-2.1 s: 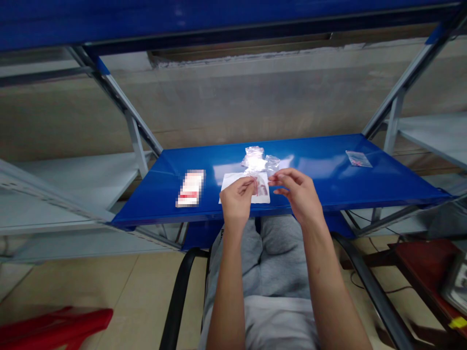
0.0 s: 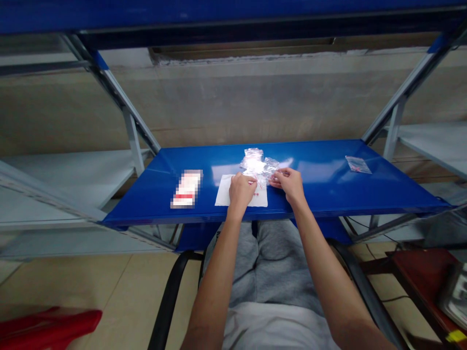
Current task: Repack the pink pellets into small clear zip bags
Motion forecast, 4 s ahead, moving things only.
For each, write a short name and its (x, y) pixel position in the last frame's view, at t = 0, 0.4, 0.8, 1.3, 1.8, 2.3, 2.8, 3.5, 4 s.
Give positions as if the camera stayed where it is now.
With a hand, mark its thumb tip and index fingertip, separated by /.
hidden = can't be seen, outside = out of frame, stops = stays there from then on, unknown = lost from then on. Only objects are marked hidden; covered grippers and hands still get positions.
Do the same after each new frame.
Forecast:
small clear zip bag: (267, 177) (265, 177) (265, 178) (265, 176) (269, 174) (277, 177) (282, 161) (275, 165) (275, 165)
small clear zip bag: (358, 164) (358, 164) (358, 164) (358, 164) (358, 164) (358, 164) (358, 164) (360, 160) (343, 163)
left hand: (254, 181)/(256, 180) (248, 180)/(251, 179) (254, 189)/(254, 183) (250, 187)/(253, 184) (261, 172)/(260, 172) (273, 166)/(272, 166) (275, 165)/(277, 161) (314, 176)/(317, 171) (333, 165)/(329, 158)
right hand: (272, 173)/(275, 172) (272, 175)/(275, 172) (273, 176)/(276, 174) (274, 172)/(274, 173) (276, 174)/(281, 175) (282, 169)/(283, 169) (286, 159)/(284, 158) (360, 163)/(369, 161) (333, 173)/(335, 170)

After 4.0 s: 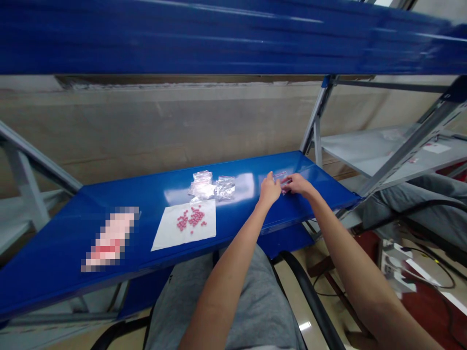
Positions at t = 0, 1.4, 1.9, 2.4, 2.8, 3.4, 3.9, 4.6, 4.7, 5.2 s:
small clear zip bag: (282, 180) (167, 228) (194, 243) (194, 249) (195, 241) (198, 239) (199, 239) (207, 233) (205, 232) (205, 229)
left hand: (277, 181)/(274, 174) (190, 228)/(190, 228) (213, 241)/(210, 242) (207, 239)/(206, 243) (204, 235)/(204, 241) (201, 233)/(202, 241) (201, 236)/(212, 237) (201, 234)/(210, 231) (202, 234)/(207, 231) (205, 230)/(205, 223)
right hand: (279, 188)/(280, 184) (204, 219)/(209, 202) (205, 237)/(208, 243) (209, 239)/(209, 247) (213, 232)/(213, 241) (214, 231)/(215, 237) (216, 234)/(216, 247) (227, 211)/(229, 212) (221, 215)/(221, 214) (217, 219)/(220, 221)

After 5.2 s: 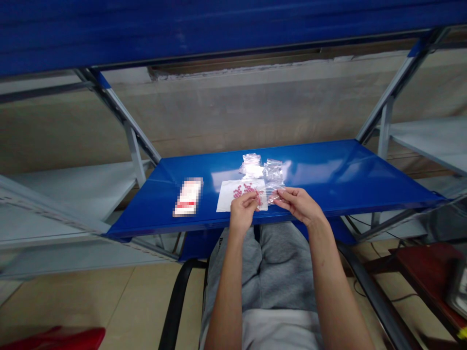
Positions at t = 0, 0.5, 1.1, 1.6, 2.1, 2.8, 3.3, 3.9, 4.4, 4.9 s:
small clear zip bag: (269, 195) (270, 194) (271, 193) (264, 184) (262, 182) (261, 181) (270, 178) (278, 186) (277, 165) (275, 167)
left hand: (262, 199)/(260, 194) (263, 199)/(264, 192) (260, 197)/(264, 190) (256, 187)/(258, 183) (251, 187)/(255, 185) (251, 186)/(256, 189) (262, 179)/(260, 179) (269, 178)/(266, 174) (266, 173)/(269, 170) (260, 172)/(264, 172)
right hand: (275, 191)/(275, 194) (276, 193)/(275, 191) (269, 196)/(272, 191) (269, 186)/(271, 181) (267, 186)/(268, 180) (266, 185)/(266, 181) (272, 180)/(277, 174) (269, 172)/(271, 173) (275, 153)/(277, 154) (282, 162)/(282, 159)

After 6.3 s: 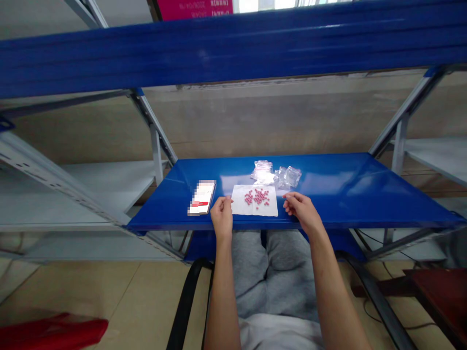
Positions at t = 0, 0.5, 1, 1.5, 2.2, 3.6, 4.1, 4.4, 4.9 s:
small clear zip bag: (290, 176) (290, 176) (290, 175) (298, 173) (309, 176) (265, 201) (261, 203) (260, 199) (254, 200)
right hand: (284, 196)/(283, 198) (286, 196)/(284, 195) (294, 172)/(296, 166) (303, 172)/(302, 172) (314, 186)/(314, 187) (270, 196)/(265, 202) (265, 201)/(263, 202) (275, 197)/(272, 196) (270, 202)/(269, 203)

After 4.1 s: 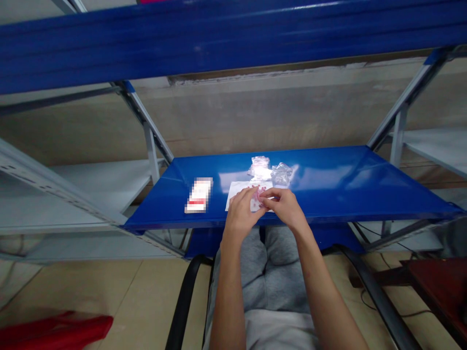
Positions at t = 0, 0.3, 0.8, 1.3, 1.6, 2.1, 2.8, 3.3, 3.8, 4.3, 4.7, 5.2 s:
left hand: (265, 206)/(261, 188) (258, 205)/(254, 188) (254, 205)/(248, 191) (255, 206)/(253, 190) (256, 205)/(257, 192) (256, 206)/(252, 191) (254, 206)/(251, 192) (254, 205)/(251, 192) (252, 204)/(250, 192) (253, 204)/(250, 192) (252, 205)/(249, 192) (258, 207)/(255, 190)
right hand: (261, 198)/(260, 199) (272, 194)/(269, 192) (267, 199)/(266, 200) (264, 195)/(263, 197) (256, 199)/(252, 202) (267, 199)/(264, 196) (264, 200)/(261, 198) (265, 198)/(265, 198) (263, 197)/(258, 194) (262, 200)/(259, 198) (265, 200)/(260, 198) (264, 195)/(265, 194)

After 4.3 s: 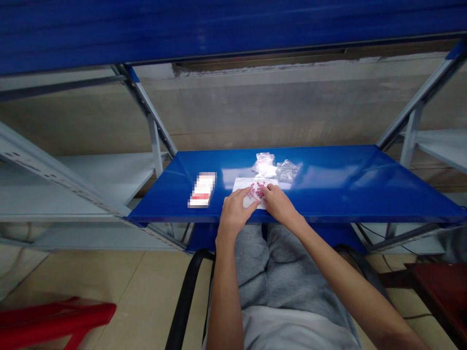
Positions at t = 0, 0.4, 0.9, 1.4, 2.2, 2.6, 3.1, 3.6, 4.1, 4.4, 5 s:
left hand: (257, 201)/(254, 188) (256, 201)/(254, 188) (262, 204)/(260, 187) (263, 204)/(262, 188) (267, 203)/(262, 187) (264, 203)/(261, 187) (262, 202)/(260, 187) (263, 201)/(261, 186) (265, 201)/(261, 183) (243, 193)/(242, 185) (258, 200)/(252, 190)
right hand: (266, 197)/(262, 195) (269, 197)/(263, 195) (269, 192)/(270, 190) (264, 194)/(264, 193) (278, 189)/(272, 188) (274, 192)/(273, 190) (273, 188)/(272, 189) (263, 193)/(260, 191) (261, 195)/(261, 200) (271, 188)/(271, 193) (273, 187)/(273, 190)

